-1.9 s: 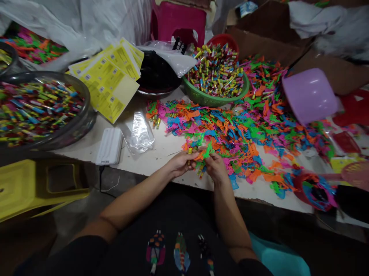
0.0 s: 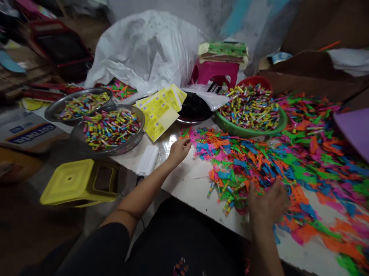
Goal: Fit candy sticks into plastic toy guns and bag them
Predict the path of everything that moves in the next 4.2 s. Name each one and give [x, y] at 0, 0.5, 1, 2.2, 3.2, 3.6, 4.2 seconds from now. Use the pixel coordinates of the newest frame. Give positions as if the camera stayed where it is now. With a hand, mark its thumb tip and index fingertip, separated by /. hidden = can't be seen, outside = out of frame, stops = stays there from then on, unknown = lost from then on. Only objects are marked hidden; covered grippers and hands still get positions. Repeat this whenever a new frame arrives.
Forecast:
black plastic grid rack: hidden [192, 106] [211, 182] [203, 184] [208, 194] stops
yellow label sheet: [158, 117] [158, 117] [158, 117] [169, 119] [168, 177] [168, 167] [187, 202]
left hand: [192, 144]/[193, 141] [193, 116]/[195, 116] [201, 220]/[211, 220] [147, 124]/[151, 124] [159, 157]/[161, 160] [189, 152]/[188, 153] [210, 174]/[203, 161]
right hand: [249, 181]/[274, 177] [227, 183]/[226, 174] [222, 182]/[217, 172] [207, 200]/[198, 192] [248, 161]/[247, 157] [222, 155]/[229, 138] [210, 175]/[212, 159]

